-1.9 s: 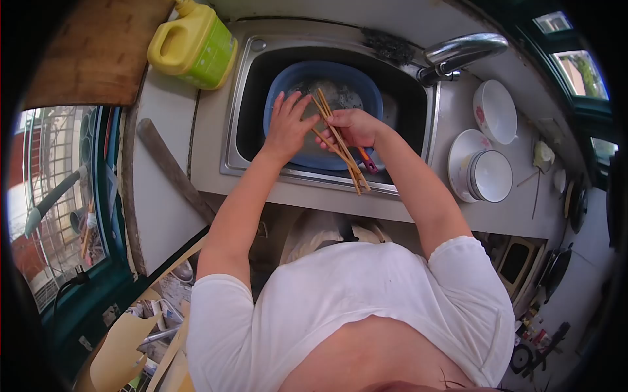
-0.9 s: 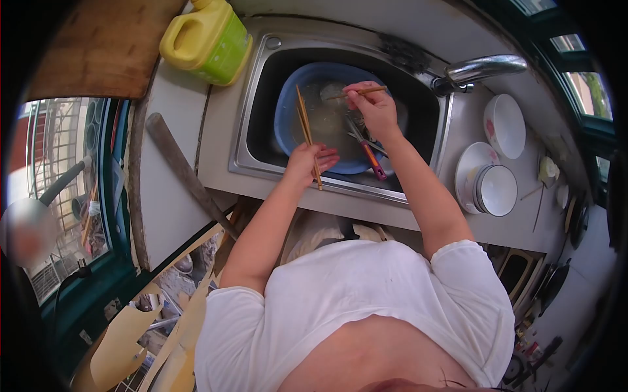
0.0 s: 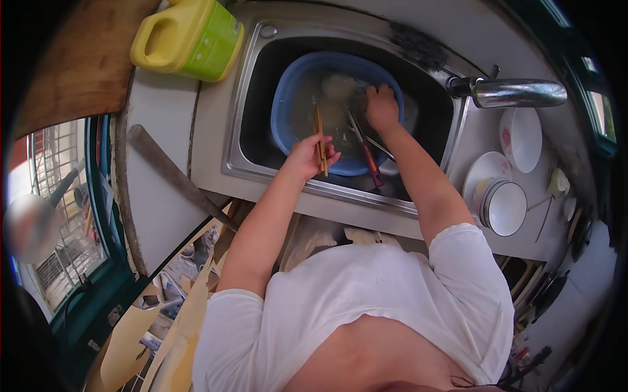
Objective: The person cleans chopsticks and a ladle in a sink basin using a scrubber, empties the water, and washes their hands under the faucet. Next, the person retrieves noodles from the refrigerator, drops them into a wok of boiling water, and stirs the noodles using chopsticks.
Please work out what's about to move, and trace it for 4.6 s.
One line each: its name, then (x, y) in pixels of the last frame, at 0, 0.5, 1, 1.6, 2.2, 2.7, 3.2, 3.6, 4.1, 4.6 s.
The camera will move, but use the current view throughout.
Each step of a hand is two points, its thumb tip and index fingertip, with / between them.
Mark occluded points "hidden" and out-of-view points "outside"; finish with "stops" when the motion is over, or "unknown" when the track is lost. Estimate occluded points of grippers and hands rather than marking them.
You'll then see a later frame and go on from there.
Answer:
bunch of wooden chopsticks: (321, 137) (330, 128) (330, 130) (312, 132) (346, 144) (332, 126) (331, 132) (315, 126) (344, 112) (333, 140)
grey dishcloth: (365, 98) (338, 133) (328, 102) (361, 110) (356, 105) (365, 110) (360, 106) (357, 104) (340, 123) (343, 89)
left hand: (323, 135)/(331, 139) (338, 135)/(341, 138) (337, 137)/(335, 146) (320, 144)/(322, 144) (353, 152)/(349, 159) (337, 144)/(336, 151) (316, 141)/(331, 155) (318, 141)/(323, 141) (343, 133)/(347, 140) (332, 158)/(332, 164)
right hand: (371, 101)/(369, 94) (339, 126)/(337, 124) (330, 88)/(336, 86) (363, 112)/(366, 104) (356, 89)/(356, 87) (358, 93)/(354, 95) (332, 134)/(325, 130) (365, 106)/(362, 99) (330, 124)/(333, 117) (355, 81)/(360, 79)

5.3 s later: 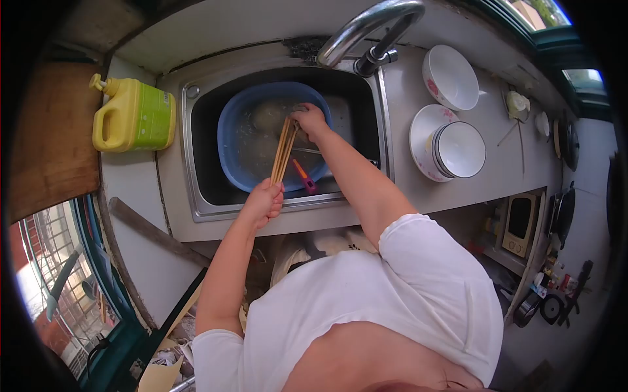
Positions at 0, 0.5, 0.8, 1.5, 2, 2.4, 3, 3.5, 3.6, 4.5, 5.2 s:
bunch of wooden chopsticks: (282, 159) (355, 131) (388, 104) (395, 99) stops
steel ladle with purple handle: (291, 157) (311, 151) (322, 148) (299, 150) (241, 168) (243, 163) (260, 162) (247, 162) (257, 162) (239, 167) (255, 171)
grey dishcloth: (297, 111) (303, 129) (303, 129) (303, 129) (296, 123) (243, 106) hidden hidden hidden hidden hidden
left hand: (280, 183)/(281, 188) (351, 146)/(350, 154) (389, 90)/(379, 105) (267, 150)/(268, 153) (259, 181)/(252, 175) (257, 179)/(251, 168) (278, 184)/(272, 170) (261, 178)/(259, 172) (271, 179)/(268, 172) (253, 184)/(251, 176) (269, 186)/(266, 176)
right hand: (291, 114)/(295, 108) (319, 157)/(315, 152) (329, 160)/(324, 155) (315, 166)/(315, 158) (296, 127)/(296, 121) (253, 118)/(247, 113) (270, 114)/(271, 108) (275, 123)/(276, 113) (269, 125)/(267, 117) (297, 129)/(295, 124) (267, 145)/(262, 142)

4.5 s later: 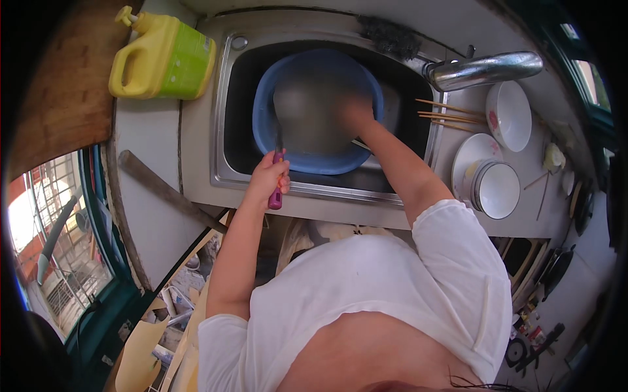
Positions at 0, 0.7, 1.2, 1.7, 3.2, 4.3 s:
steel ladle with purple handle: (280, 143) (297, 151) (285, 149) (283, 146) (305, 144) (300, 153)
dark steel wool scrubber: (391, 38) (391, 38) (370, 34) (297, 91) (314, 89) (316, 115)
left hand: (289, 163)/(286, 152) (306, 169)/(303, 155) (290, 169)/(293, 157) (297, 165)/(294, 155) (320, 174)/(317, 164) (307, 181)/(307, 173)
right hand: (343, 111)/(342, 105) (311, 121)/(305, 116) (373, 40)/(367, 25) (306, 100)/(301, 90) (322, 81)/(330, 82) (316, 106)/(320, 111)

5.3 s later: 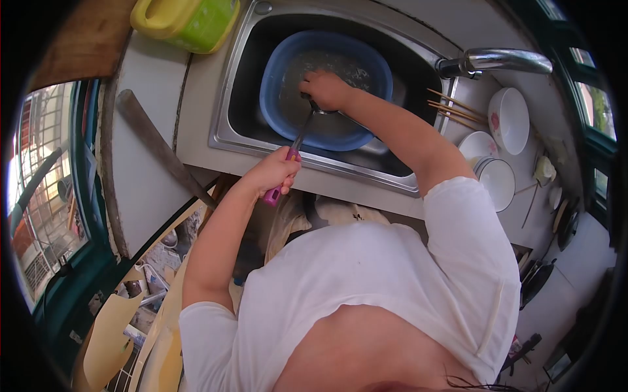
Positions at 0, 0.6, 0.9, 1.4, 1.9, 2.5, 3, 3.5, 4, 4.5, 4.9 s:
steel ladle with purple handle: (299, 139) (292, 111) (293, 122) (304, 128) (279, 152) (289, 158) (275, 161) (266, 163) (266, 166) (262, 159) (274, 161)
dark steel wool scrubber: (310, 96) (356, 69) (308, 100) (305, 80) (332, 81) (304, 91) (278, 98) (279, 101) (286, 105) (347, 65) (282, 110)
left hand: (299, 166)/(298, 160) (293, 131)/(294, 129) (300, 139)/(288, 130) (301, 153)/(293, 143) (284, 176)/(276, 176) (300, 185)/(294, 180) (286, 190)/(280, 190) (271, 193)/(265, 192) (265, 195)/(257, 189) (266, 192)/(259, 190) (273, 187)/(264, 185)
right hand: (313, 97)/(304, 91) (349, 73)/(362, 66) (309, 104)/(322, 96) (310, 72)/(309, 80) (326, 80)/(329, 73) (308, 82)/(316, 87) (279, 93)/(285, 91) (264, 88)/(270, 89) (272, 100)/(281, 96) (334, 69)/(343, 61) (284, 115)/(286, 101)

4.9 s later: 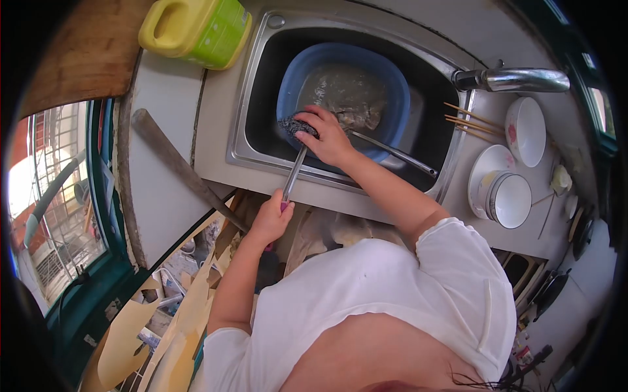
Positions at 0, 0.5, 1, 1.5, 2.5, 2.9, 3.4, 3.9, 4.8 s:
steel ladle with purple handle: (291, 178) (290, 172) (269, 175) (286, 164) (322, 144) (311, 136) (314, 128) (245, 69) (241, 62)
steel spatula with blue handle: (385, 147) (385, 147) (385, 147) (385, 147) (385, 147) (385, 147) (385, 147) (386, 162) (349, 165)
grey dishcloth: (358, 116) (358, 116) (358, 116) (358, 116) (327, 89) (316, 133) (348, 118) (338, 120) (338, 120)
dark steel wool scrubber: (299, 126) (308, 112) (372, 80) (353, 3) (349, 9) stops
left hand: (291, 204)/(282, 202) (291, 200)/(282, 197) (268, 197)/(271, 199) (277, 179)/(282, 182) (322, 155)/(327, 167) (307, 139)/(316, 153) (304, 160)/(294, 151) (238, 104)/(230, 97) (351, 158)/(353, 157)
right hand: (301, 133)/(303, 119) (309, 106)/(313, 107) (356, 93)/(366, 84) (354, 27)/outside (326, 94)/(324, 87) (321, 133)/(308, 122) (349, 125)/(350, 119) (351, 150)/(350, 146) (334, 136)/(330, 139)

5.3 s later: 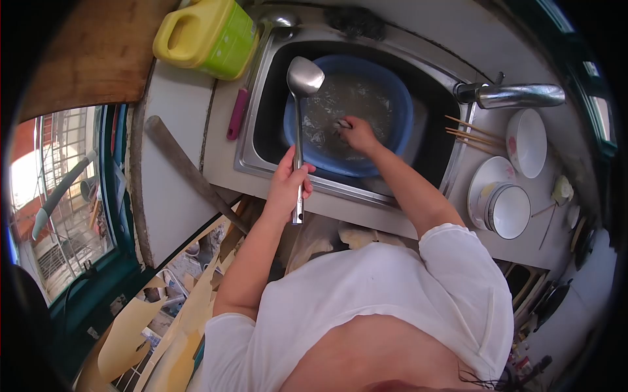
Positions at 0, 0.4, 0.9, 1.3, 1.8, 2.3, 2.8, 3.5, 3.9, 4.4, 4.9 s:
steel spatula with blue handle: (298, 137) (332, 148) (311, 146) (330, 152) (314, 156) (255, 67) (248, 67) stops
grey dishcloth: (343, 124) (345, 102) (355, 118) (343, 124) (338, 101) (360, 130) (354, 117) (299, 151) (363, 66) (344, 105) (385, 148)
left hand: (306, 169)/(301, 148) (322, 167)/(325, 151) (316, 171)/(305, 157) (327, 176)/(319, 160) (297, 189)/(294, 170) (249, 119)/(242, 104) (233, 99)/(227, 89) (289, 110)/(281, 108) (289, 128)/(282, 106) (309, 127)/(295, 111) (351, 115)/(362, 120)
right hand: (339, 127)/(336, 124) (333, 109)/(334, 101) (352, 119)/(353, 117) (337, 124)/(340, 119) (345, 107)/(348, 102) (359, 119)/(358, 121) (354, 117)/(357, 112) (318, 164)/(313, 160) (369, 85)/(368, 81) (349, 117)/(351, 110) (357, 149)/(362, 140)

